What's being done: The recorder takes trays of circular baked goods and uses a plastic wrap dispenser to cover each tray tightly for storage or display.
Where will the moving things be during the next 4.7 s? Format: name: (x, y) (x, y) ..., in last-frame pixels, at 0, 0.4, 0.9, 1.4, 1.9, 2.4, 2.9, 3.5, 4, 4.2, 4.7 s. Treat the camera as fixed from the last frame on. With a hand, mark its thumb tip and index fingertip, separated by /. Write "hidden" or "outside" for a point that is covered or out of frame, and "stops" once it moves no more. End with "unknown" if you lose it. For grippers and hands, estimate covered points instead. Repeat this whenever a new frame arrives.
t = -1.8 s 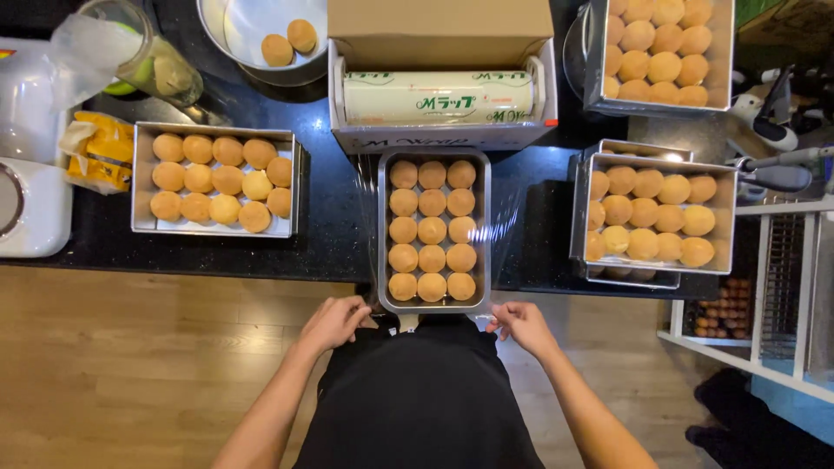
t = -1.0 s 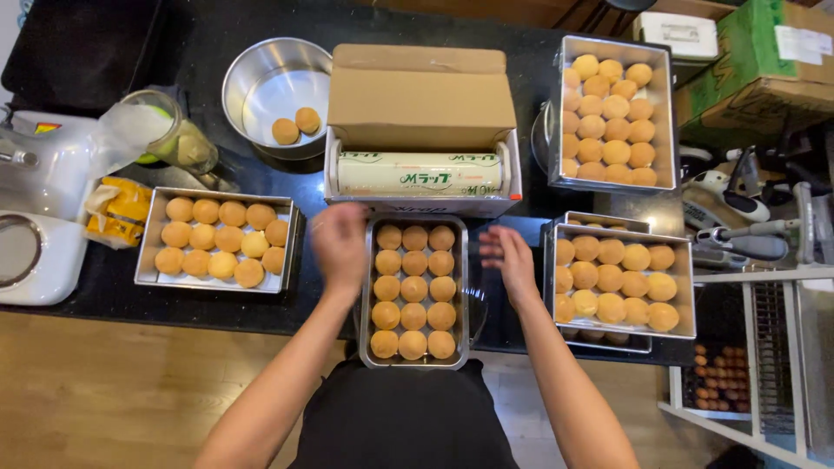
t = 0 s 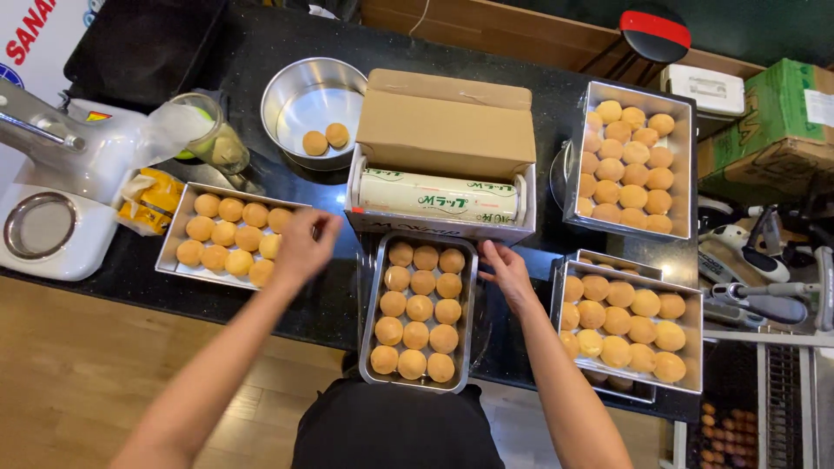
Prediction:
sheet of clear plastic wrap: (422, 309) (415, 313) (417, 315) (413, 329) (411, 332) (409, 329) (415, 334) (420, 339) (412, 345) (406, 353) (402, 351)
left hand: (340, 220)/(336, 222) (384, 226)/(382, 239) (376, 223)/(379, 232) (369, 245)/(371, 257) (367, 277)/(367, 274) (359, 286)/(358, 294) (361, 296)/(356, 298) (349, 349)/(354, 347) (361, 377)/(359, 379) (360, 381)/(356, 385) (352, 385)/(359, 378)
right hand: (490, 244)/(479, 246) (475, 240)/(471, 241) (482, 236)/(487, 254) (474, 255)/(481, 271) (472, 283)/(472, 284) (469, 283)/(469, 288) (475, 285)/(478, 289) (489, 348)/(483, 340) (476, 377)/(472, 381) (477, 377)/(473, 383) (479, 371)/(471, 375)

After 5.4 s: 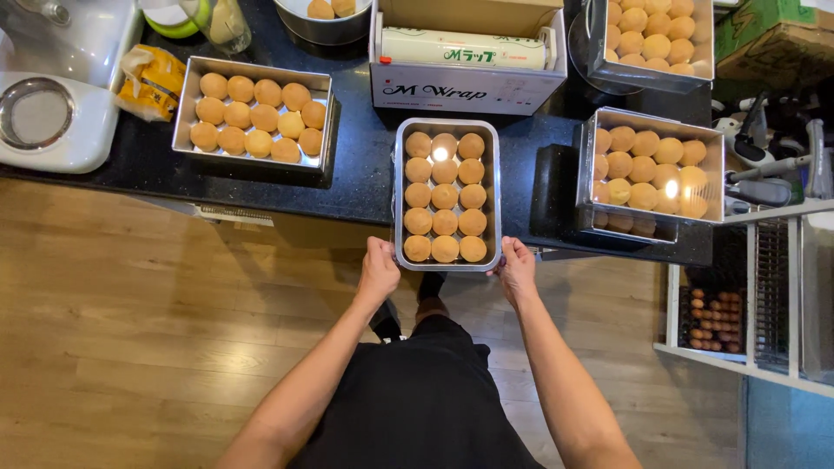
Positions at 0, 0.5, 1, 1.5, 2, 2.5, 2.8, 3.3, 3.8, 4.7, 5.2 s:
rounded steel tray of round cakes: (446, 194) (446, 194) (444, 200) (443, 202) (475, 215) (676, 176) (693, 182) (684, 183) stops
square-cornered metal tray of round cakes: (253, 113) (253, 113) (253, 113) (253, 113) (253, 113) (253, 113) (253, 113) (253, 113) (259, 129) (448, 182) (449, 178)
plastic wrap dispenser box with roll: (468, 53) (468, 53) (468, 53) (468, 53) (468, 53) (468, 53) (468, 53) (468, 53) (469, 53) (471, 38) (473, 35)
sheet of clear plastic wrap: (446, 194) (447, 198) (444, 200) (444, 202) (475, 215) (676, 176) (693, 182) (684, 183) stops
left hand: (387, 245)/(385, 245) (394, 253)/(396, 243) (392, 192)/(381, 167) (403, 193)/(391, 175) (429, 223)/(424, 227) (639, 198)/(617, 188) (665, 205)/(642, 195) (448, 125)/(438, 132) (292, 171)/(284, 189) (405, 208)/(393, 206) (398, 48)/(380, 49)
right hand: (507, 237)/(498, 244) (498, 240)/(494, 244) (500, 199)/(514, 180) (487, 189)/(502, 176) (547, 208)/(540, 225) (760, 175)/(745, 194) (770, 183)/(756, 205) (716, 144)/(716, 149) (491, 93)/(547, 28) (515, 91)/(562, 52) (540, 64)/(551, 74)

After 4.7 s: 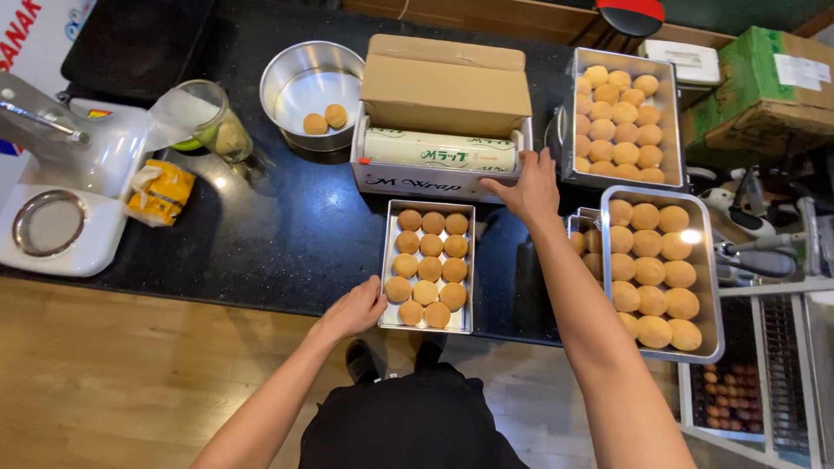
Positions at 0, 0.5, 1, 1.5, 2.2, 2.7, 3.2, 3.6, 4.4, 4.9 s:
sheet of clear plastic wrap: hidden hidden hidden (459, 120) (431, 263) (437, 248) (422, 239) (424, 238) (428, 248) (432, 238)
left hand: (385, 296)/(373, 294) (375, 154)/(360, 153) (371, 157)/(364, 159) (378, 61)/(383, 76) (349, 341)/(350, 353) (378, 283)/(379, 297) (365, 200)/(368, 200) (370, 184)/(373, 188) (398, 184)/(392, 193) (395, 172)/(398, 188)
right hand: (483, 186)/(524, 152) (502, 164)/(516, 171) (501, 169)/(513, 181) (550, 95)/(546, 104) (507, 343)/(501, 350) (492, 303)/(490, 315) (432, 182)/(437, 178) (381, 165)/(385, 165) (486, 204)/(481, 205) (493, 191)/(487, 200)

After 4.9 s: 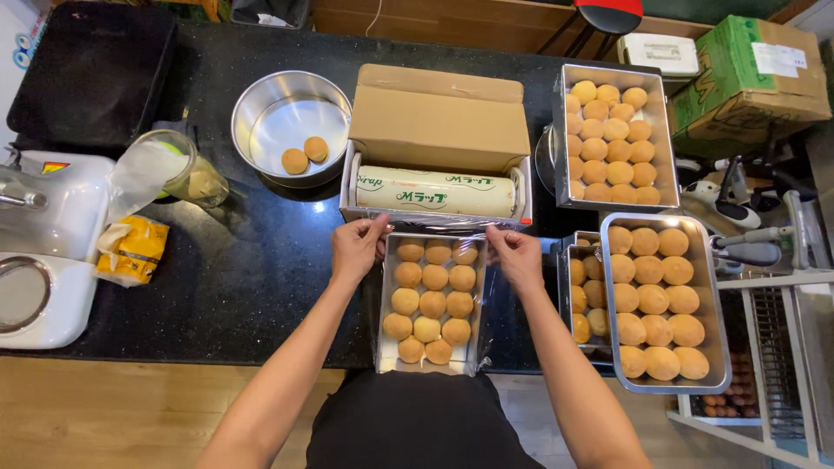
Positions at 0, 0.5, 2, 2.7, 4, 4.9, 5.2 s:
sheet of clear plastic wrap: (433, 297) (424, 307) (418, 318) (423, 306) (420, 307) stops
left hand: (386, 218)/(389, 232) (371, 239)/(372, 256) (362, 317)/(362, 309) (376, 351)/(378, 355) (362, 358)/(368, 358) (376, 340)/(377, 346) (372, 321)/(379, 332)
right hand: (491, 230)/(485, 237) (471, 242)/(473, 253) (473, 312)/(470, 303) (486, 346)/(478, 351) (483, 348)/(476, 351) (472, 329)/(469, 342) (476, 316)/(463, 322)

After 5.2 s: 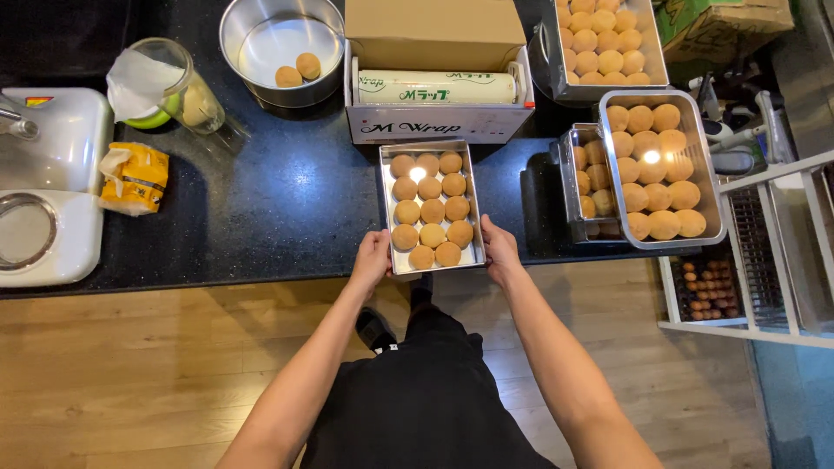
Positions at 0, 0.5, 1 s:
left hand: (385, 232)/(392, 244) (384, 235)/(383, 239) (383, 193)/(374, 171)
right hand: (486, 217)/(474, 226) (476, 219)/(470, 228) (469, 169)/(471, 164)

